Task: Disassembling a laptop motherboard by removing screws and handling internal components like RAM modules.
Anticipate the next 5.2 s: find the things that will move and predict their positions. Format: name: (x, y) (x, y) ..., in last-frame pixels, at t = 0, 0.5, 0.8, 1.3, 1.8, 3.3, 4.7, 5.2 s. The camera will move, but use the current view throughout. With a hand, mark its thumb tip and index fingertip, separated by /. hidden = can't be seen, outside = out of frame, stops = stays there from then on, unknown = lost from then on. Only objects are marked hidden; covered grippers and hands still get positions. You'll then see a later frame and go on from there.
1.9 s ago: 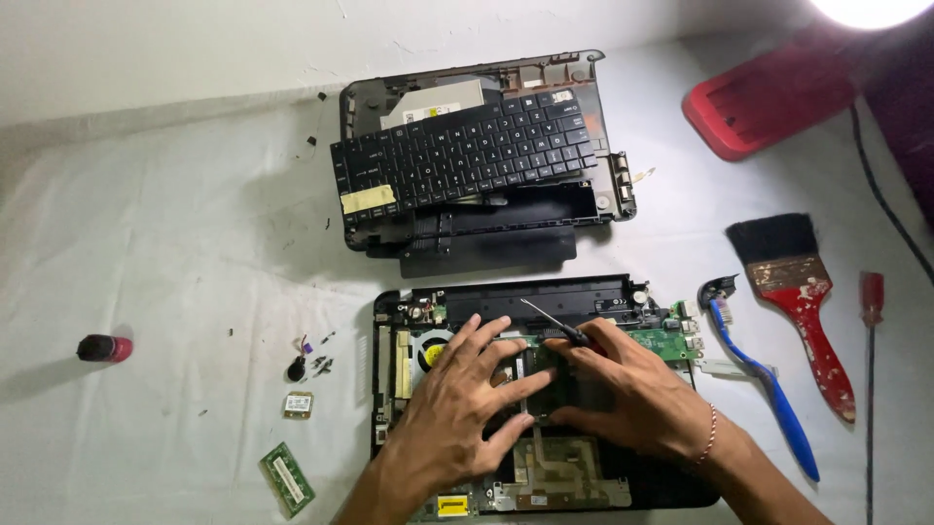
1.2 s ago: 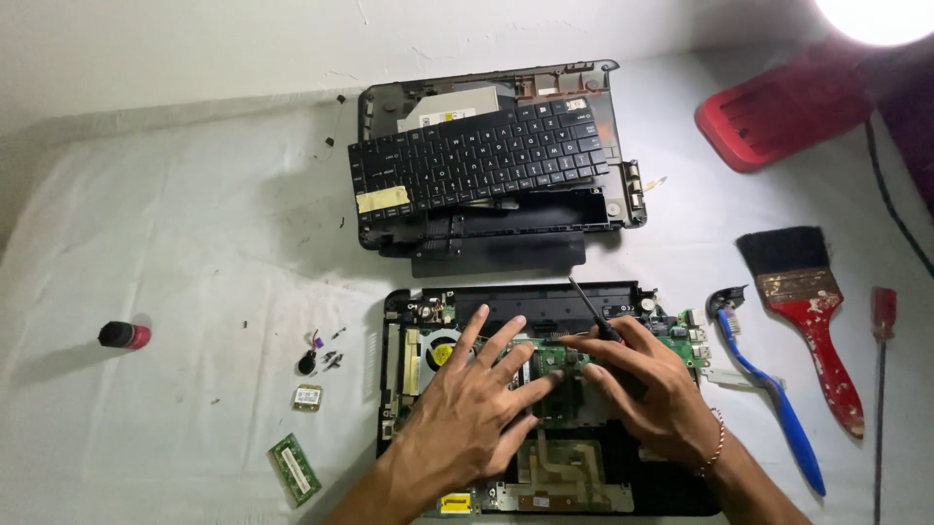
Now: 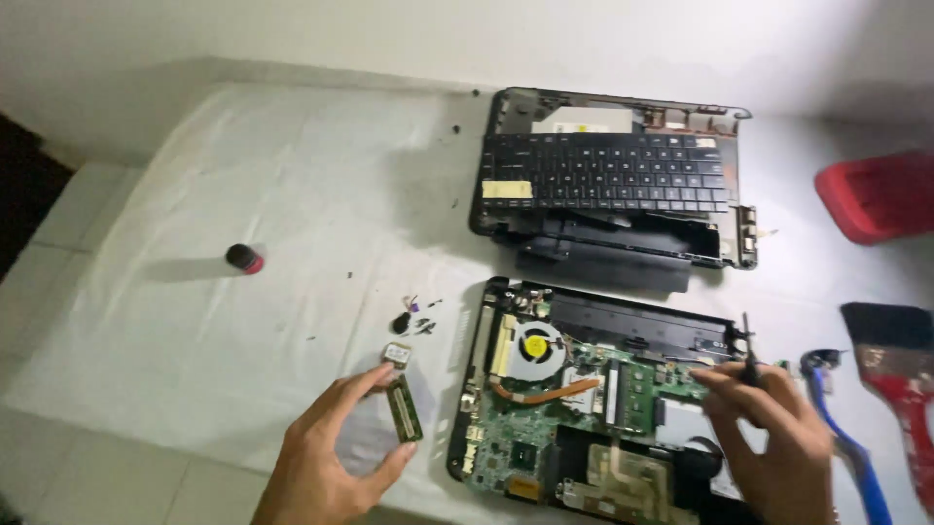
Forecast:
green RAM module with white label: (404, 408) (642, 411) (639, 407) (654, 388) (658, 383) (634, 397) stops
screwdriver with red and black handle: (750, 365) (720, 408) (696, 387) (710, 348) (712, 350) (665, 357) (676, 344) (664, 338)
left hand: (411, 451)/(399, 368) (636, 373)/(639, 412) (636, 381)/(614, 412) (633, 393)/(664, 361) (620, 389)/(661, 366) (609, 426)/(622, 351) (623, 421)/(630, 356) (623, 423)/(626, 356)
right hand: (703, 395)/(694, 373) (649, 467)/(664, 395) (638, 468)/(655, 376) (662, 412)/(667, 345) (657, 409)/(666, 349) (633, 436)/(638, 356) (651, 402)/(639, 347) (643, 393)/(627, 351)

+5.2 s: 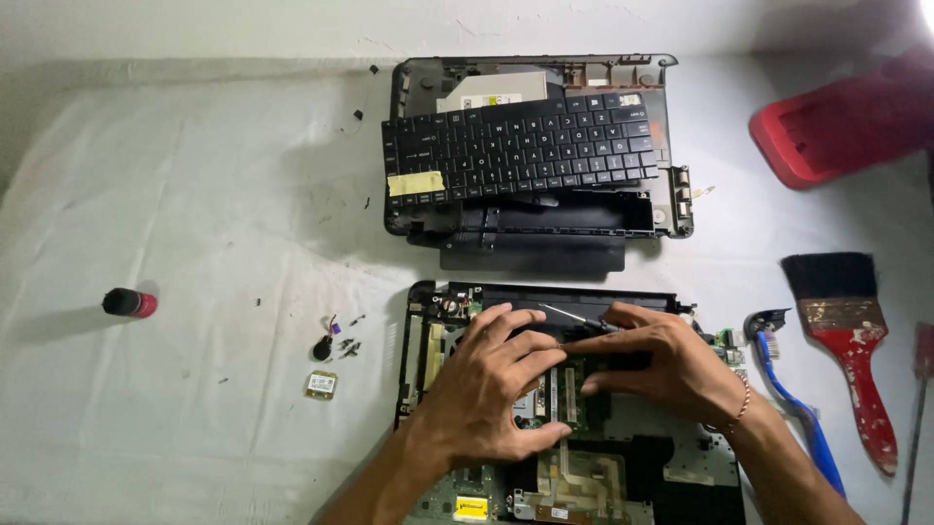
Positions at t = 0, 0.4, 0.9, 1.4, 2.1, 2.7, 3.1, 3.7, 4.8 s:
screwdriver with red and black handle: (601, 327) (595, 319) (588, 309) (590, 305) (595, 298) (741, 265) (791, 404) (780, 456) (781, 460)
blue toothbrush: (803, 416) (803, 416) (803, 416) (803, 416) (803, 416) (803, 416) (803, 416) (803, 416) (643, 442)
left hand: (564, 428)/(563, 354) (561, 427)/(561, 354) (561, 427)/(561, 353) (567, 429)/(567, 356) (566, 413)/(570, 355) (526, 360)/(536, 335) (541, 394)/(551, 352) (550, 445)/(567, 348) (545, 447)/(570, 344)
right hand: (585, 389)/(565, 346) (580, 389)/(563, 349) (578, 394)/(565, 346) (577, 393)/(565, 345) (574, 394)/(575, 344) (727, 302)/(706, 286) (782, 420)/(801, 392) (755, 461)/(794, 445) (658, 461)/(654, 444)

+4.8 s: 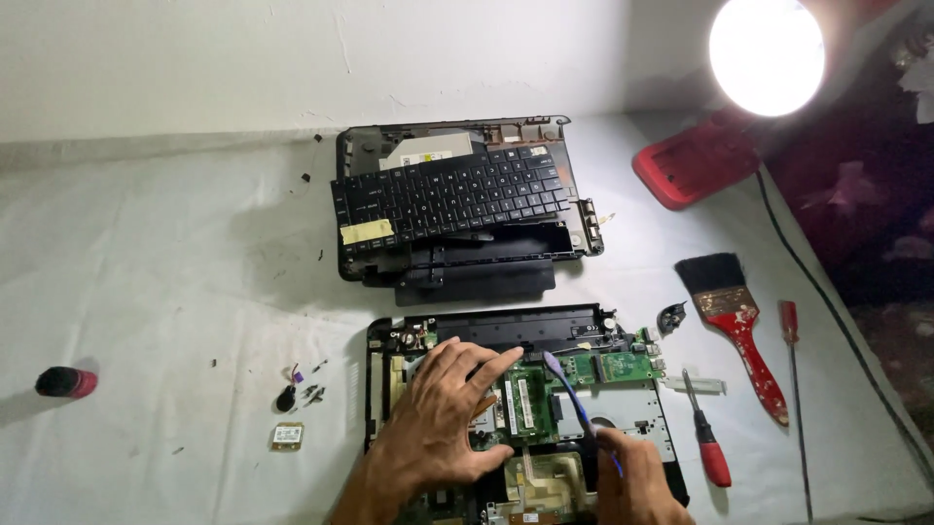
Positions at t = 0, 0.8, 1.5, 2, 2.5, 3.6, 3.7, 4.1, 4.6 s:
blue toothbrush: (587, 421) (598, 421) (585, 433) (561, 430) (584, 462) (615, 414) (622, 415) (655, 403) (683, 393)
black coin battery with wires: (286, 398) (286, 398) (286, 398) (286, 398) (286, 398) (286, 398) (286, 398) (286, 398) (278, 416)
left hand: (508, 452)/(517, 351) (510, 449)/(516, 352) (510, 448)/(516, 352) (503, 453)/(507, 349) (487, 401)/(488, 350) (446, 370)/(443, 349) (435, 379)/(432, 357) (299, 471)/(289, 456) (294, 404)/(278, 392)
right hand: (607, 447)/(602, 434) (613, 456)/(609, 451) (590, 474)/(587, 454) (571, 477)/(565, 460) (607, 506)/(590, 488) (628, 446)/(625, 423) (635, 444)/(635, 422) unknown

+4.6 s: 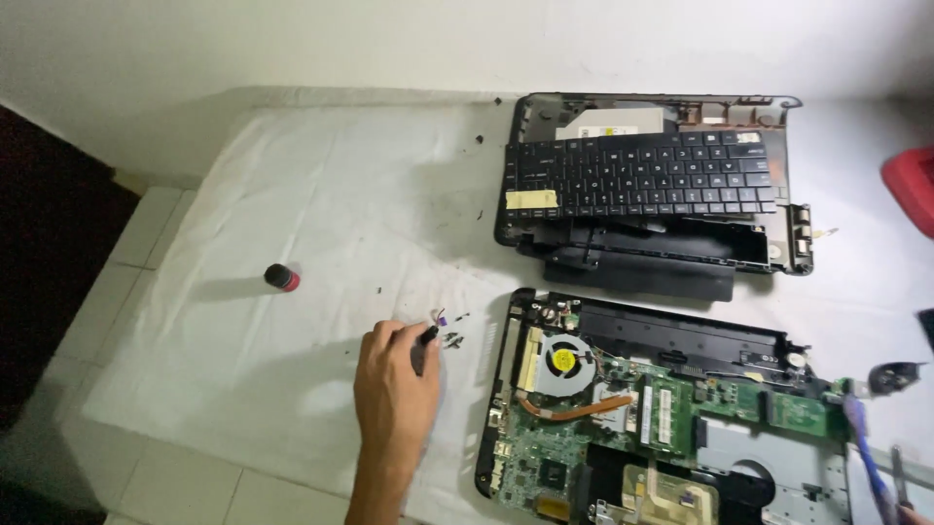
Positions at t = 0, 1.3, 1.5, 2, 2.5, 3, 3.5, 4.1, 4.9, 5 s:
blue toothbrush: (871, 471) (713, 452) (768, 448) (729, 422) (712, 414) (727, 422) (730, 435) (737, 439) outside outside
black coin battery with wires: (420, 350) (645, 407) (642, 411) (658, 429) (655, 432) (658, 429) (655, 427) (649, 417) (644, 395) (647, 390)
left hand: (436, 343)/(424, 329) (644, 417)/(667, 392) (649, 416)/(669, 404) (666, 432)/(662, 440) (662, 438)/(654, 446) (667, 428)/(662, 430) (659, 426)/(657, 431) (657, 420)/(652, 426) (651, 403)/(645, 409) (653, 396)/(647, 401)
right hand: (890, 496)/(901, 476) (732, 491)/(721, 460) (735, 479)/(740, 452) (679, 436)/(662, 431) (667, 434)/(660, 448) (669, 436)/(662, 444) (667, 435)/(662, 441) (696, 437)/(691, 435) outside outside

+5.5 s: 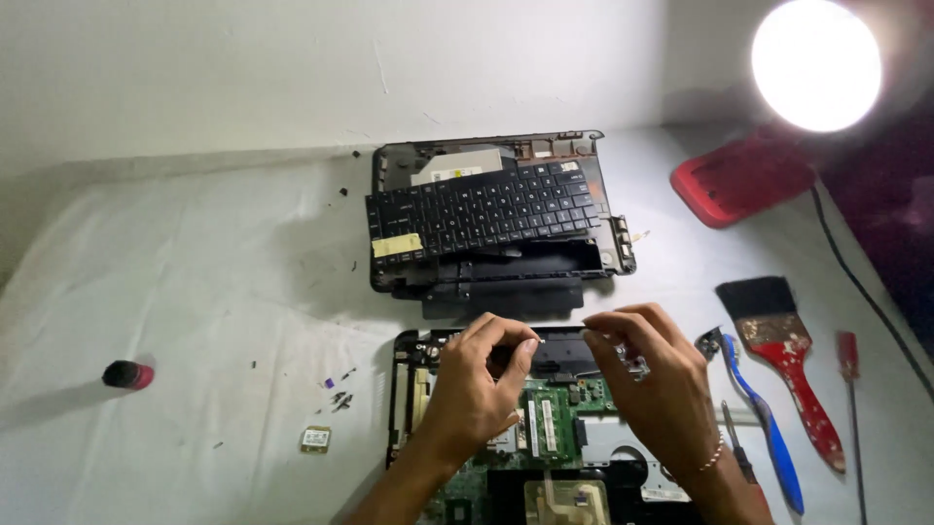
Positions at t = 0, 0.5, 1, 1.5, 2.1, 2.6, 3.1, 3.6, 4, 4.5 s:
left hand: (534, 348)/(537, 348) (517, 345)/(520, 346) (527, 352)/(528, 345) (522, 349)/(521, 351) (521, 348)/(518, 349) (523, 346)/(522, 343) stops
right hand: (595, 337)/(596, 326) (543, 350)/(539, 334) (541, 346)/(540, 344) (541, 356)/(538, 350) (532, 360)/(533, 361) (532, 359)/(528, 359) (536, 355)/(534, 362) (541, 352)/(540, 364) (541, 354)/(540, 361) (536, 356)/(532, 360)

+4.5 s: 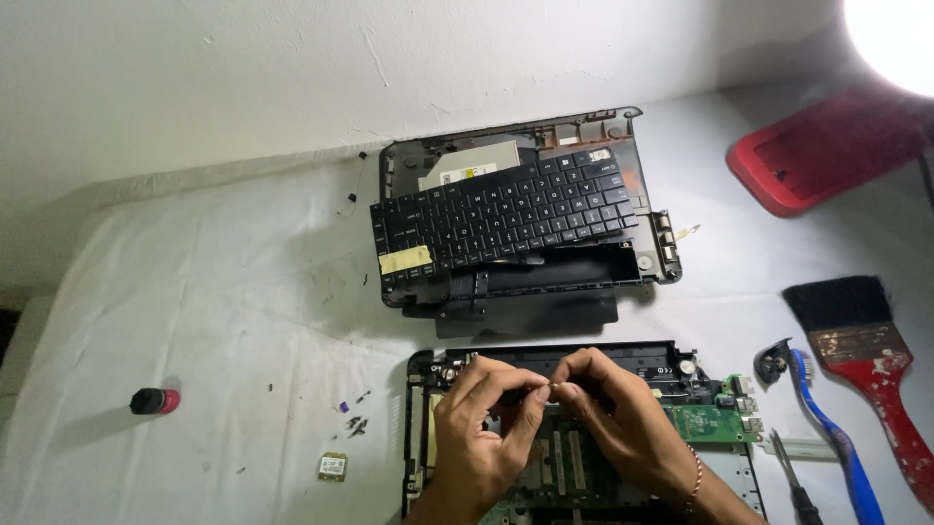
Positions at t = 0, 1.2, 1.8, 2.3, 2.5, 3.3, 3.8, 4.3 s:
left hand: (544, 390)/(543, 385) (538, 390)/(542, 382) (541, 392)/(537, 380) (541, 396)/(540, 375) (539, 394)/(546, 378) (537, 393)/(539, 409) (545, 399)/(549, 386) (542, 396)/(543, 387)

